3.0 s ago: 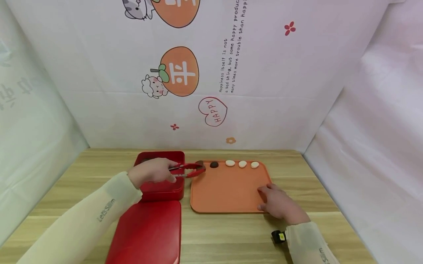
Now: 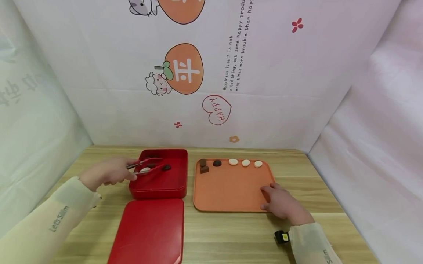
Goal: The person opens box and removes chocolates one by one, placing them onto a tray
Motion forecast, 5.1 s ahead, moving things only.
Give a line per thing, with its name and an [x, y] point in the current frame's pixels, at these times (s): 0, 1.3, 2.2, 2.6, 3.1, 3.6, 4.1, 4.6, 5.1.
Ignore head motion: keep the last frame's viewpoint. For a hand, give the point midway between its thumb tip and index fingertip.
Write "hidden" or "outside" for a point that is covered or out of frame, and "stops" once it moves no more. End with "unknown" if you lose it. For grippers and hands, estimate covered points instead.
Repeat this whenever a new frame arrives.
red-tipped metal tongs: [140, 168] [148, 169] [153, 162] [168, 163] [188, 165] [201, 167] stops
oval dark chocolate: [167, 168] [167, 166] [176, 156] [193, 157] [210, 161] [217, 165] [218, 168] stops
left hand: [142, 170] [146, 173] [150, 167] [165, 168] [188, 168] [199, 169] [201, 171] stops

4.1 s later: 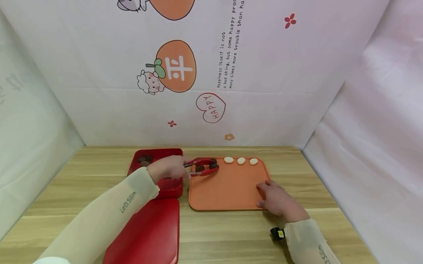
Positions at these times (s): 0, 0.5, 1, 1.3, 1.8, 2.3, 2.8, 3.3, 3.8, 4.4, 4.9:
red-tipped metal tongs: [197, 166] [197, 167] [197, 169] [187, 155] [144, 153] [129, 163] [133, 169] stops
left hand: [195, 170] [196, 169] [196, 171] [187, 159] [146, 156] [128, 166] [132, 173] [130, 174] [131, 173] [135, 176] [130, 175]

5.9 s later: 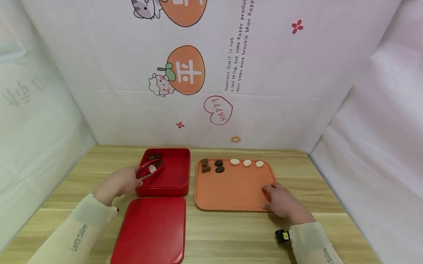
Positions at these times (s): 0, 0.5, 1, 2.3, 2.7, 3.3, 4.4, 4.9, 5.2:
red-tipped metal tongs: [147, 171] [149, 170] [152, 167] [218, 170] [219, 172] [221, 171] [220, 170] [162, 155] [141, 162]
square milk chocolate: [159, 164] [163, 162] [168, 158] [232, 165] [232, 168] stops
left hand: [144, 175] [148, 174] [153, 172] [217, 173] [220, 175] [222, 176] [219, 173] [163, 159] [143, 165]

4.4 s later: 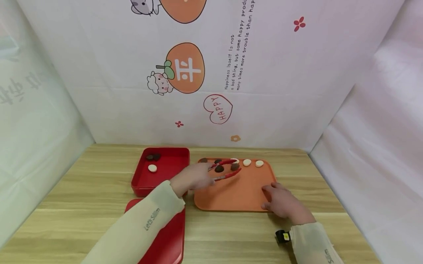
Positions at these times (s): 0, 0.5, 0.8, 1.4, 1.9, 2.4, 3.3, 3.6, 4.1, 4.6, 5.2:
red-tipped metal tongs: [219, 170] [161, 155] [139, 162] [135, 169] [138, 172] [144, 171] [141, 169] [141, 169] [140, 168] [141, 171] [150, 168]
oval white chocolate: [152, 168] [152, 168] [152, 168] [152, 168] [152, 168] [152, 168] [152, 168] [152, 168] [149, 164] [150, 164] [161, 160]
left hand: [218, 173] [162, 159] [141, 164] [132, 173] [135, 175] [144, 174] [138, 175] [140, 173] [138, 182] [141, 177] [150, 174]

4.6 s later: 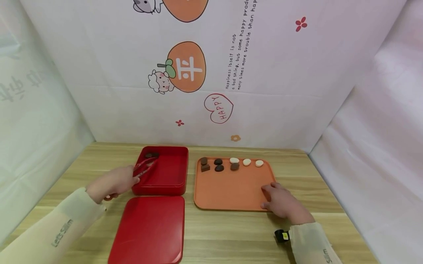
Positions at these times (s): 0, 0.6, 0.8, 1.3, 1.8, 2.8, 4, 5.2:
red-tipped metal tongs: [141, 169] [150, 167] [154, 166] [169, 166] [196, 167] [242, 174] [244, 168] [145, 161]
oval white chocolate: [151, 163] [162, 159] [166, 158] [181, 156] [206, 157] [246, 169] hidden [247, 169]
left hand: [141, 175] [151, 172] [153, 172] [168, 175] [192, 177] [238, 179] [238, 174] [141, 165]

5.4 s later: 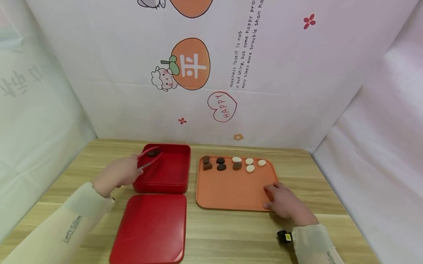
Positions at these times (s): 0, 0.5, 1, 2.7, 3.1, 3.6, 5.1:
red-tipped metal tongs: [147, 160] [149, 163] [155, 164] [156, 166] [155, 168] [154, 169] [217, 166]
round brown chocolate: [151, 153] [151, 153] [151, 153] [167, 158] [170, 161] [171, 162] [237, 158]
small dark chocolate: [157, 153] [157, 153] [157, 153] [171, 154] stops
left hand: [144, 165] [148, 173] [152, 174] [154, 170] [154, 174] [152, 174] [216, 169]

